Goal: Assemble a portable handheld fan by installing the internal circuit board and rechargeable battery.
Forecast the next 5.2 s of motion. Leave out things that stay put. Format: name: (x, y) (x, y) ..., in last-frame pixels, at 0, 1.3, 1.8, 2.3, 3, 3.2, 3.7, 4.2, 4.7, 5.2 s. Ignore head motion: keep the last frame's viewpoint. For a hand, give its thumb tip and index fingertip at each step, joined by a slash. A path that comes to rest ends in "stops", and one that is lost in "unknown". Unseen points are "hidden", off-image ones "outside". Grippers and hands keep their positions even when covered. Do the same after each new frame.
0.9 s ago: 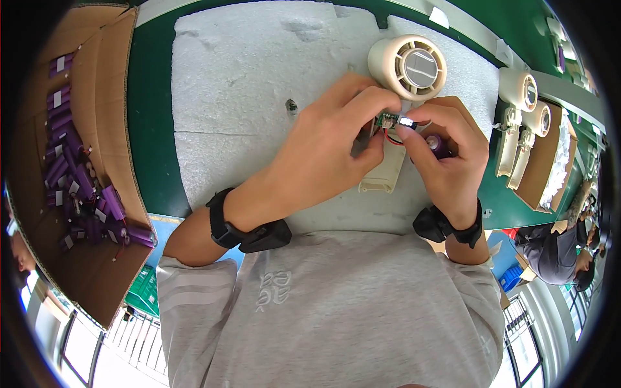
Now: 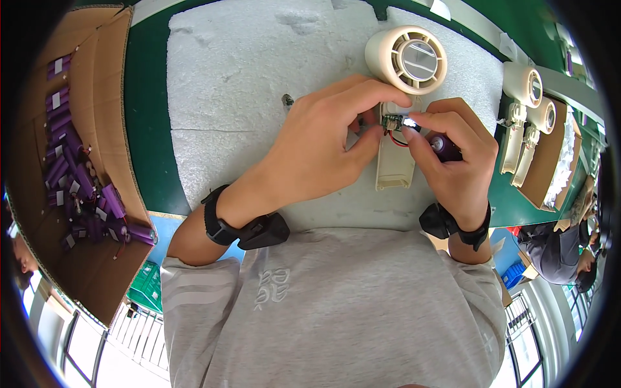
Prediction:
cream handheld fan with open handle: (402, 101) (383, 84) (381, 83) (379, 84) (376, 86) (367, 80) (369, 64) (365, 66) stops
purple two-cell battery pack: (443, 146) (430, 152) (422, 126) (419, 125) (415, 121) (413, 122) (417, 118) (413, 167) (378, 143) (376, 133)
white adhesive backing paper: hidden hidden hidden hidden hidden (441, 135) (497, 9) stops
left hand: (367, 130)/(402, 102) (363, 116)/(393, 97) (361, 113)/(389, 95) (358, 117)/(386, 99) (354, 118)/(384, 98) (349, 111)/(378, 89) (354, 96)/(382, 75) (354, 104)/(377, 78) stops
right hand: (410, 132)/(413, 115) (419, 156)/(432, 123) (430, 140)/(436, 136) (425, 147)/(435, 139) (425, 136)/(430, 129) (447, 129)/(447, 113) (408, 127)/(398, 76) (416, 225)/(391, 113) (387, 176)/(374, 110) (382, 164)/(379, 139)

